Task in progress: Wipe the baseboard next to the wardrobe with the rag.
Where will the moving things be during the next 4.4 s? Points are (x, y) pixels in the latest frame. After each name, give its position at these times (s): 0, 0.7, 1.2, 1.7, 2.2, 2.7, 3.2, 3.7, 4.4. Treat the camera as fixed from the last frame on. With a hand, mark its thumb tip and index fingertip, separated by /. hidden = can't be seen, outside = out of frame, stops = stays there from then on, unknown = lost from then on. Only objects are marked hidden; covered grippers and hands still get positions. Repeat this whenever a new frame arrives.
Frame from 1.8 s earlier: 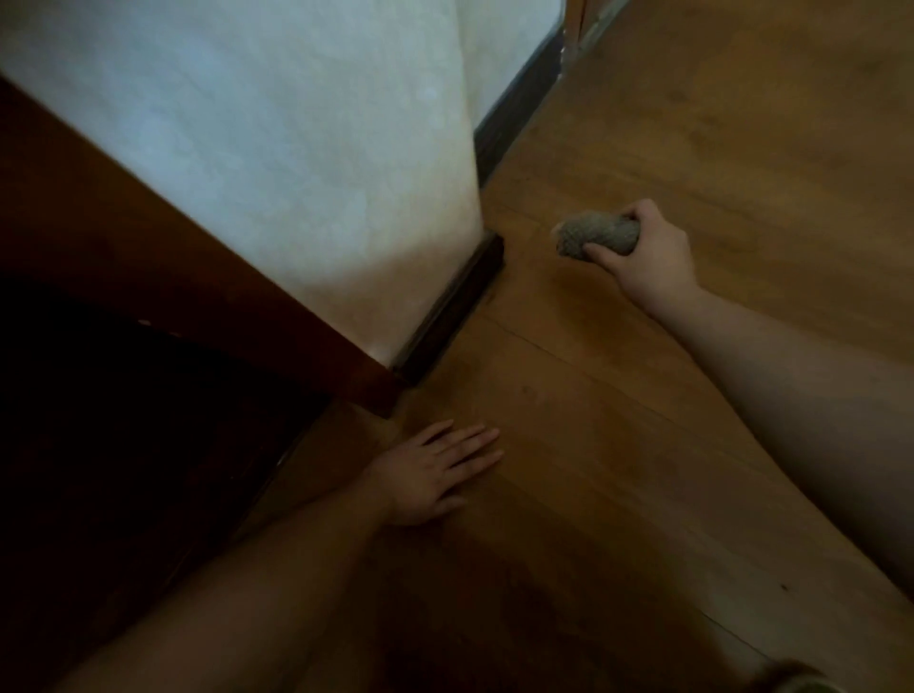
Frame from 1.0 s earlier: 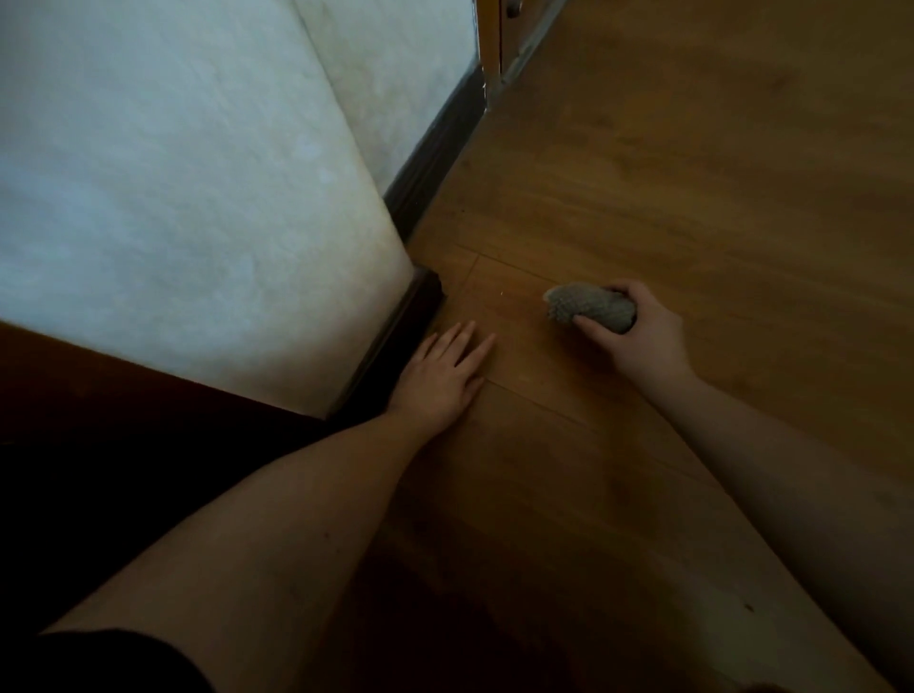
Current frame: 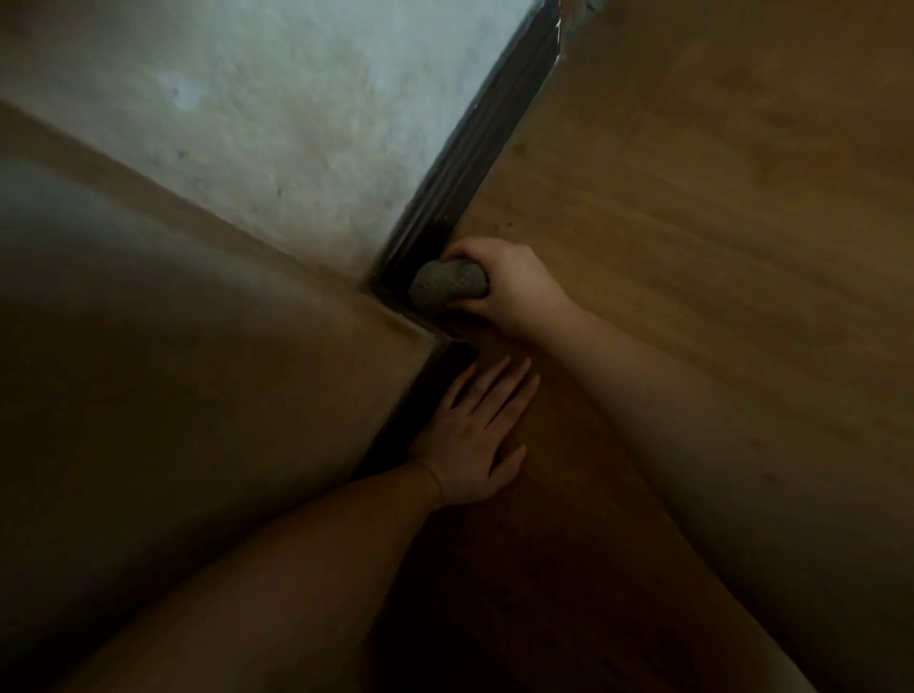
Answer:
rolled gray textured rag: (448, 283) (583, 79) (450, 248) (499, 165) outside (408, 267) (487, 104) outside (437, 282)
right hand: (452, 307)/(446, 263) (565, 100)/(604, 59) (451, 278)/(446, 226) (505, 194)/(494, 144) (588, 4)/outside (406, 292)/(401, 242) (486, 137)/(490, 76) outside (444, 299)/(427, 256)

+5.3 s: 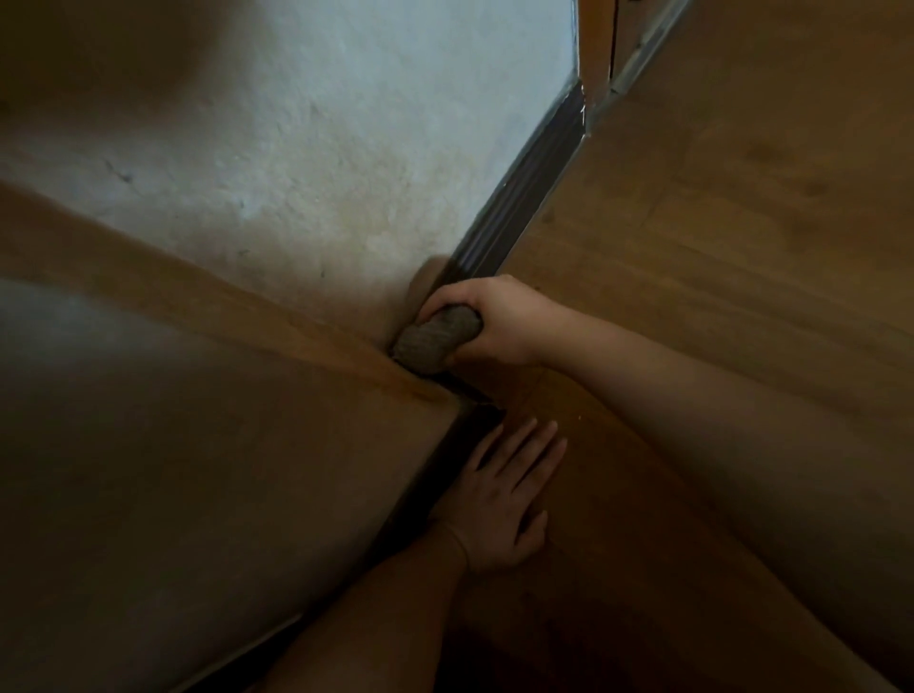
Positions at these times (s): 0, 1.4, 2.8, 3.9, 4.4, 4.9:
rolled gray textured rag: (436, 337) (561, 191) (600, 146) (624, 141) (687, 436) (679, 434)
right hand: (443, 357)/(416, 312) (565, 216)/(562, 168) (585, 170)/(620, 123) (606, 166)/(646, 118) (672, 472)/(719, 412) (673, 468)/(714, 418)

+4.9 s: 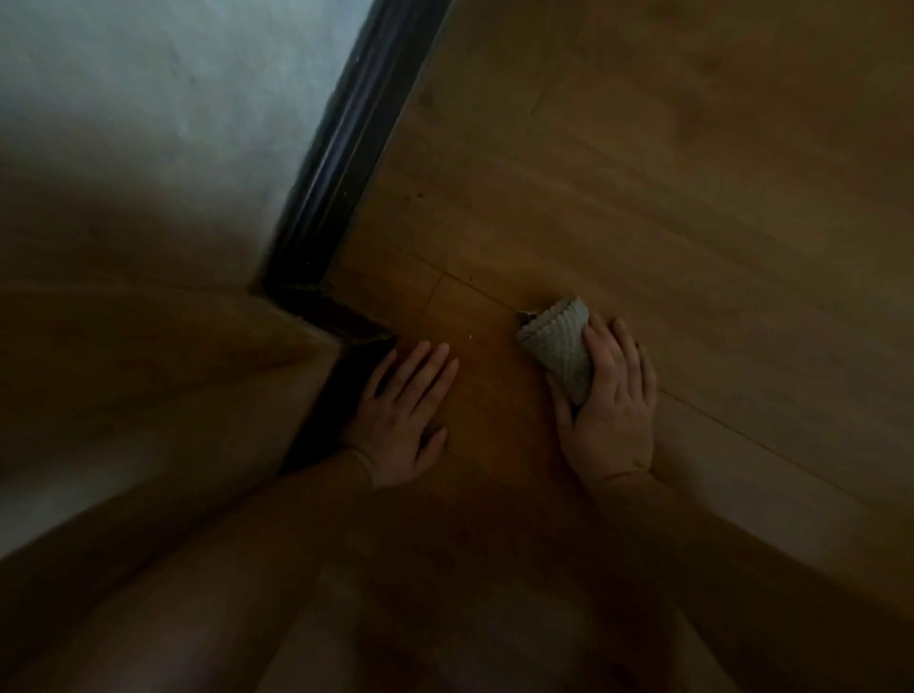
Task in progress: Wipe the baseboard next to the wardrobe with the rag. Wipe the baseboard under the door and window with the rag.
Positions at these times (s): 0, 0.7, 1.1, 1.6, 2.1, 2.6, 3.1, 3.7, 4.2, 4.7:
rolled gray textured rag: (561, 344) (577, 434) hidden hidden hidden hidden hidden hidden hidden hidden
left hand: (444, 425)/(452, 360) (438, 511)/(434, 433) unknown
right hand: (555, 376)/(592, 328) (574, 456)/(605, 413) unknown

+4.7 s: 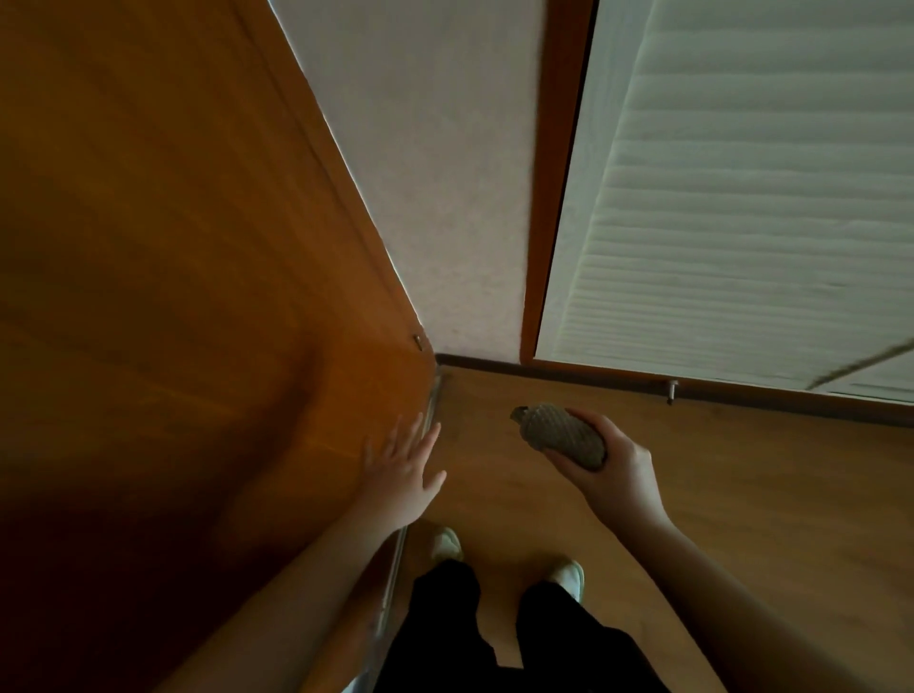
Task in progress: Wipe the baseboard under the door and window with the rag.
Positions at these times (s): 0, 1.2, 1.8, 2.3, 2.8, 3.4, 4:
rolled gray textured rag: (561, 434) (527, 387) (492, 388) (454, 375) (448, 369) (504, 378) (532, 385)
left hand: (448, 465)/(437, 414) (462, 415)/(462, 390) (468, 432)/(459, 400) (465, 441)/(450, 400) stops
right hand: (547, 456)/(565, 411) (519, 396)/(531, 374) (486, 394)/(496, 381) (450, 380)/(461, 372) (445, 374)/(456, 367) (504, 385)/(513, 375) (532, 393)/(539, 382)

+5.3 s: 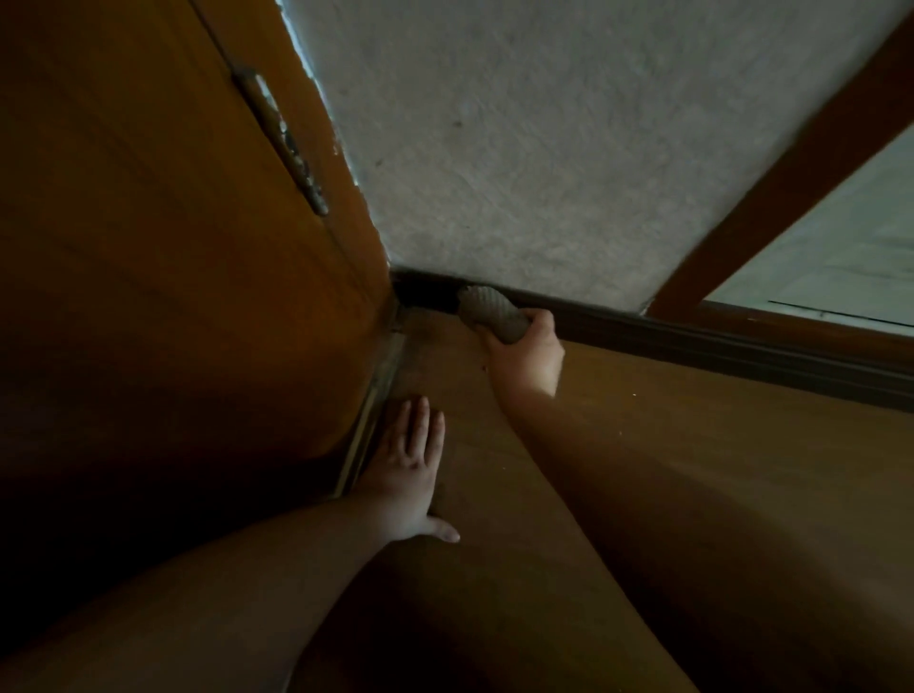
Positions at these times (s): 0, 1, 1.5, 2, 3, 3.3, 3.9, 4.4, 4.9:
rolled gray textured rag: (493, 313) (660, 380) (445, 299) (441, 285) (742, 419) (638, 376) (815, 407) (838, 442) (672, 374)
left hand: (460, 534)/(437, 411) (466, 535)/(459, 406) unknown
right hand: (480, 322)/(514, 315) (639, 392)/(681, 378) (436, 313)/(470, 300) (435, 296)/(472, 293) (724, 425)/(764, 425) (629, 388)/(659, 373) (805, 424)/(848, 412) (818, 453)/(871, 448) (658, 386)/(688, 368)

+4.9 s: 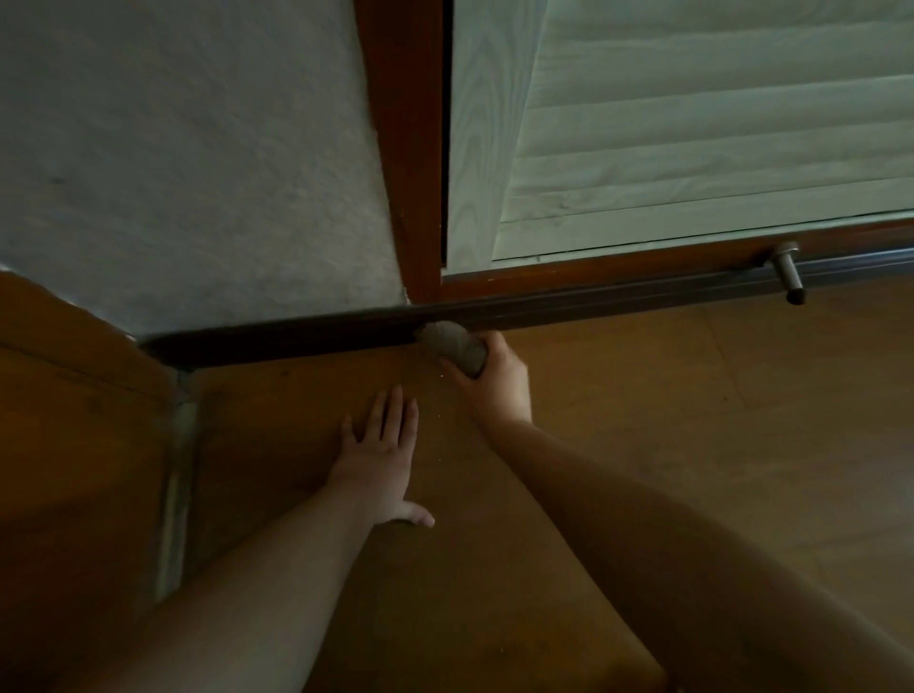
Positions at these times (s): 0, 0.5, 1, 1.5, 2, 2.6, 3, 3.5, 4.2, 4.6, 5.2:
rolled gray textured rag: (454, 347) (594, 323) (556, 355) (509, 313) (659, 303) (681, 439) (676, 402) (660, 403) (680, 392) (769, 343) (583, 338)
left hand: (431, 521)/(412, 400) (432, 521)/(413, 400) (430, 521)/(411, 402) (430, 520)/(411, 399) (433, 520)/(412, 399) (561, 501)/(539, 386) (571, 483)/(559, 362) (580, 484)/(559, 365) (564, 484)/(558, 367) stops
right hand: (446, 362)/(467, 337) (588, 340)/(607, 314) (545, 370)/(573, 341) (495, 329)/(526, 309) (646, 311)/(677, 308) (669, 448)/(700, 418) (665, 413)/(693, 382) (654, 422)/(683, 382) (671, 402)/(693, 376) (756, 353)/(782, 333) (579, 350)/(596, 322)

